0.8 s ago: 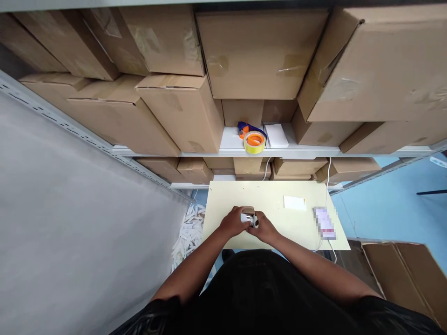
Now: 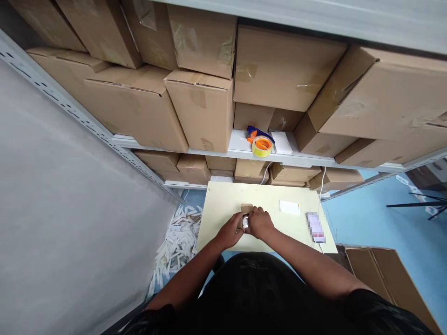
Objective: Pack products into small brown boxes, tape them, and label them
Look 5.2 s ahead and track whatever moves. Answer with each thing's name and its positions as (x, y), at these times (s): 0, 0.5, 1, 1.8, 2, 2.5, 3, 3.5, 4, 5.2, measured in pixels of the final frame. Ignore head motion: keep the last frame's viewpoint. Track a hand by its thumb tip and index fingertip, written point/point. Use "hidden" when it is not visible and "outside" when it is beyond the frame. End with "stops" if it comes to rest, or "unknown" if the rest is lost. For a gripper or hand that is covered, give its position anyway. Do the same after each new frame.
green and white product box: (246, 220) (246, 222) (249, 227) (271, 232) (271, 232) (271, 232) (271, 232) hidden hidden (247, 225)
white bottle: (246, 221) (246, 223) (252, 224) (259, 209) (266, 215) (278, 214) (276, 222) (256, 231) (246, 236) (260, 217)
left hand: (242, 229)/(245, 212) (246, 239)/(246, 215) (249, 240)/(247, 216) (257, 229)/(249, 206) (256, 224)/(266, 216) (270, 222)/(275, 215) (270, 231)/(271, 221) (248, 241)/(253, 228) (246, 254)/(245, 229) (244, 221)/(242, 224)
right hand: (244, 229)/(249, 218) (248, 232)/(251, 220) (254, 232)/(255, 221) (271, 192)/(270, 185) (280, 198)/(267, 195) (292, 200)/(276, 195) (284, 209)/(273, 200) (261, 222)/(257, 210) (251, 232)/(253, 216) (265, 211)/(273, 199)

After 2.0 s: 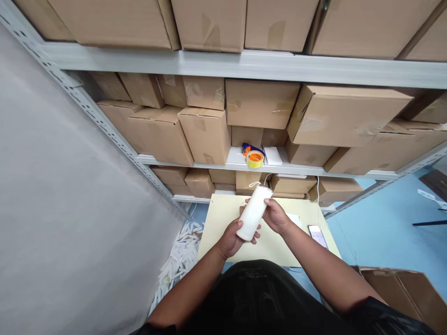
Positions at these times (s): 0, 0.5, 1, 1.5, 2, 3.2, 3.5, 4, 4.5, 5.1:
green and white product box: (253, 224) (253, 224) (253, 224) hidden hidden (243, 229) (244, 225) (248, 225) stops
white bottle: (254, 213) (265, 213) (263, 220) (243, 227) (235, 230) (253, 220) (248, 225) (249, 228) hidden hidden
left hand: (243, 220)/(256, 216) (256, 218)/(264, 216) (256, 226)/(261, 221) (236, 234)/(243, 226) (234, 244)/(237, 227) (241, 227)/(240, 230) (242, 227)/(240, 231) (243, 227)/(243, 227) (242, 234)/(243, 220) (244, 235)/(247, 232)
right hand: (263, 197)/(254, 196) (274, 198)/(262, 196) (267, 206)/(260, 201) (246, 216)/(245, 208) (237, 224)/(241, 213) (256, 213)/(265, 204) (244, 229)/(250, 218) (253, 237)/(254, 229) (254, 238)/(257, 226) (252, 235)/(251, 229)

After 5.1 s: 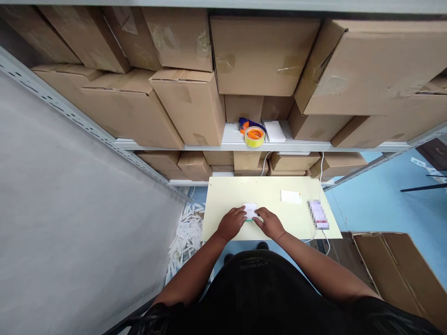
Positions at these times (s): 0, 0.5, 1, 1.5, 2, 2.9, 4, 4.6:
green and white product box: (249, 212) (250, 211) (249, 212) (232, 197) (220, 179) stops
blue and orange tape dispenser: (253, 133) (253, 133) (253, 133) (253, 133) (253, 133) (251, 132) hidden (287, 226)
left hand: (246, 218)/(248, 215) (247, 219)/(248, 216) (247, 224)/(242, 208) (234, 207)/(229, 194) (218, 187)/(216, 177) (232, 223)/(234, 223) (219, 230)/(222, 228) (235, 254)/(235, 247)
right hand: (254, 218)/(252, 212) (255, 218)/(252, 212) (256, 224)/(254, 211) (238, 208)/(236, 194) (221, 188)/(222, 180) (256, 135)/(260, 132) unknown

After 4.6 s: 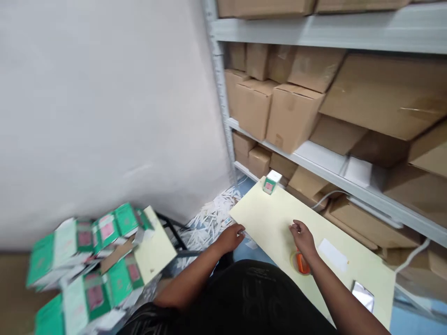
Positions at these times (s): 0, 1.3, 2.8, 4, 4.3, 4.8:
small brown cardboard box with white labels: hidden outside hidden outside outside (201, 247)
left hand: (242, 235)/(245, 231) outside unknown
right hand: (291, 225)/(292, 221) (117, 317)/(131, 303) outside outside/(106, 333) (204, 311)/(202, 291) (248, 258)/(250, 247)

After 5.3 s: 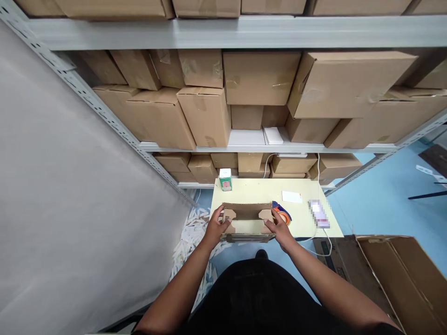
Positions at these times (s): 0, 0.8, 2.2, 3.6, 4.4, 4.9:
blue and orange tape dispenser: (282, 214) (282, 214) (282, 214) (280, 214) (267, 204) (248, 205)
small brown cardboard box with white labels: (248, 222) (251, 204) (251, 209) (250, 209) (246, 208) (240, 212)
left hand: (231, 218)/(225, 204) (232, 203)/(234, 198) unknown
right hand: (266, 219)/(268, 206) (274, 205)/(269, 200) (269, 208)/(271, 200) (284, 213)/(287, 208) (266, 205)/(264, 190) (250, 208)/(246, 193)

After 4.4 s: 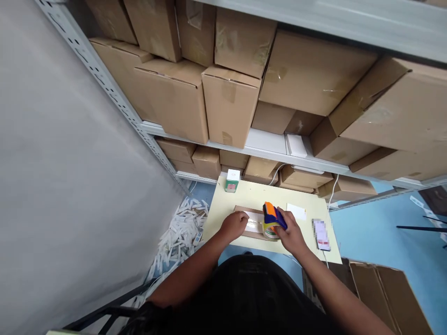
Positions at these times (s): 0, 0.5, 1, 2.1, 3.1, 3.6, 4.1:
blue and orange tape dispenser: (273, 221) (251, 218) (252, 219) (248, 219) (265, 217) (304, 228) (295, 242)
left hand: (245, 217)/(248, 220) (242, 213)/(242, 217) (232, 213)/(232, 217) (238, 226)/(240, 206) (237, 236)/(243, 203) stops
right hand: (278, 227)/(277, 209) (259, 226)/(257, 208) (256, 228)/(256, 209) (251, 228)/(254, 211) (268, 227)/(268, 208) (308, 236)/(304, 218) (292, 238)/(293, 235)

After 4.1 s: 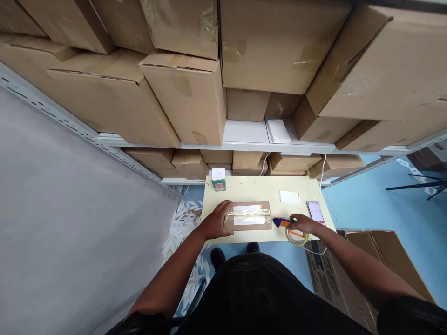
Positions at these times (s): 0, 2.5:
blue and orange tape dispenser: (292, 230) (289, 219)
small brown cardboard box with white labels: (248, 216) (255, 222)
left hand: (231, 235)/(232, 202) (238, 236)/(235, 230)
right hand: (288, 226)/(290, 222) (275, 223)/(274, 221)

